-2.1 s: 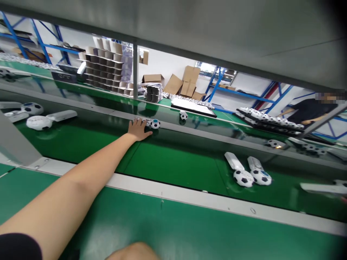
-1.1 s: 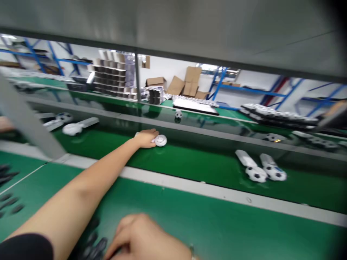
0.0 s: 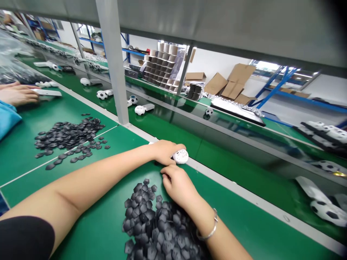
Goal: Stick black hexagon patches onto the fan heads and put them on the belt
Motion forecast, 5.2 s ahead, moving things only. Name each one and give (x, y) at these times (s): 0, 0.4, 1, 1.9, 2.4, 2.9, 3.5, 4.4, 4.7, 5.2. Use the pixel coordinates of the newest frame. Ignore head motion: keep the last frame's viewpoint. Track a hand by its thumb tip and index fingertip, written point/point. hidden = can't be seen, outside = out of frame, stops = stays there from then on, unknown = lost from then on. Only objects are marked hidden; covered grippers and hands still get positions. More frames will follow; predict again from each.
white soccer-ball handheld fan: (178, 155) (172, 144) (177, 155) (181, 160) (179, 157) (175, 159) (179, 159) (179, 161) (179, 164) (179, 170)
left hand: (175, 164)/(185, 152) (170, 152)/(174, 140) (179, 167)/(187, 147) (185, 172)/(186, 159) (184, 169)/(185, 159) (176, 169)/(184, 154) (176, 166)/(186, 154) (180, 170)/(187, 156) (174, 170)/(189, 161) (170, 170)/(187, 169)
right hand: (165, 175)/(160, 173) (159, 172)/(153, 168) (186, 170)/(181, 171) (186, 167)/(183, 167) (182, 167)/(176, 161) (188, 165)/(185, 166) (185, 167)/(186, 170) (155, 192)/(149, 189) (162, 192)/(153, 181) (188, 173)/(188, 177)

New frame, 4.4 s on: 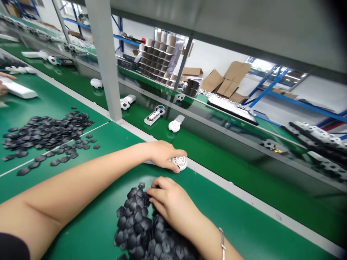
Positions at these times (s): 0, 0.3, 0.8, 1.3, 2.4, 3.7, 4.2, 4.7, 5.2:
white soccer-ball handheld fan: (177, 162) (178, 166) (179, 173) (180, 170) (194, 178) (196, 182) (194, 187) (189, 184) (187, 137)
left hand: (178, 173)/(185, 157) (173, 173)/(188, 163) (168, 173)/(186, 171) (184, 185)/(186, 172) (186, 202)/(190, 181) (189, 199)/(197, 186) (180, 186)/(197, 183) (186, 195)/(194, 184) (177, 137)/(180, 133)
right hand: (152, 198)/(145, 195) (159, 198)/(149, 186) (188, 177)/(187, 181) (191, 182)/(192, 185) (195, 197)/(197, 203) (155, 214)/(156, 219) (203, 196)/(194, 189) (191, 187)/(187, 185) (214, 166)/(216, 160)

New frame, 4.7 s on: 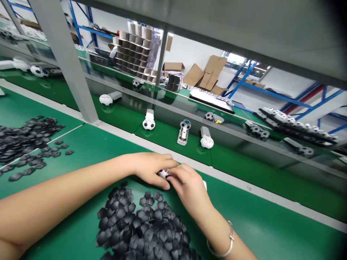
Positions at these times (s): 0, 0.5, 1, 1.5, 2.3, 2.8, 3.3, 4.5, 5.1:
white soccer-ball handheld fan: (165, 174) (161, 130) (146, 118) (162, 126) stops
white soccer-ball handheld fan: (184, 132) (184, 132) (195, 133) (158, 144) (161, 174) (156, 176) (157, 176) (155, 174) (152, 175)
left hand: (167, 185)/(174, 174) (155, 132)/(159, 128) (148, 127)/(147, 117) (158, 153)/(172, 129) (168, 182)/(177, 158) (168, 184)/(177, 165) (167, 182)/(177, 164) (164, 183)/(175, 167) (166, 181)/(178, 170)
right hand: (171, 177)/(167, 176) (194, 155)/(196, 149) (201, 143)/(203, 138) (158, 198)/(154, 197) (173, 176)/(169, 174) (175, 181)/(168, 180) (164, 202)/(157, 201) (172, 180)/(163, 184) (160, 209)/(153, 214)

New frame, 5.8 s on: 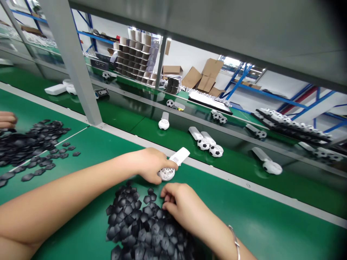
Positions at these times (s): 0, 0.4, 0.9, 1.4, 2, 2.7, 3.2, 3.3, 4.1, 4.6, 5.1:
white soccer-ball handheld fan: (171, 168) (171, 167) (168, 167) (169, 166) (173, 170) (173, 168) (171, 169) (172, 169) (173, 131) (174, 133) (197, 147)
white soccer-ball handheld fan: (164, 121) (164, 121) (164, 121) (164, 121) (164, 121) (164, 121) (164, 121) (164, 121) (205, 135) (203, 146) (176, 158)
left hand: (160, 179)/(176, 170) (162, 182)/(177, 170) (163, 184)/(174, 171) (169, 185)/(175, 172) (168, 185)/(180, 175) (167, 180)/(180, 164) (166, 179)/(180, 165) (167, 180)/(180, 165) (166, 140)/(164, 128) (167, 153)/(171, 140) (171, 170)/(177, 154)
right hand: (170, 203)/(162, 202) (181, 177)/(175, 179) (172, 177)/(169, 179) (175, 183)/(171, 180) (173, 201)/(173, 204) (179, 174)/(173, 173) (177, 176)/(176, 179) (177, 176)/(177, 179) (204, 148)/(209, 138) (198, 153)/(199, 145) (170, 185)/(167, 189)

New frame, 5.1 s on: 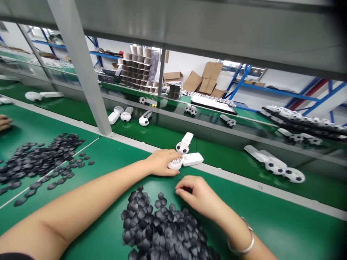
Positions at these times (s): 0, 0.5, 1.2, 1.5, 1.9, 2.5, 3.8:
white soccer-ball handheld fan: (183, 162) (186, 162) (183, 169) (182, 169) (186, 170) (179, 166) (180, 164)
left hand: (178, 174)/(184, 158) (179, 174)/(182, 158) (178, 180)/(186, 169) (181, 182)/(186, 169) (180, 175)/(186, 167) (176, 186)/(183, 168) (182, 181)/(184, 165)
right hand: (178, 189)/(176, 193) (160, 198)/(160, 200) (186, 174)/(182, 172) (183, 174)/(178, 175) (177, 209)/(173, 213) (183, 189)/(176, 187) (172, 212)/(171, 217)

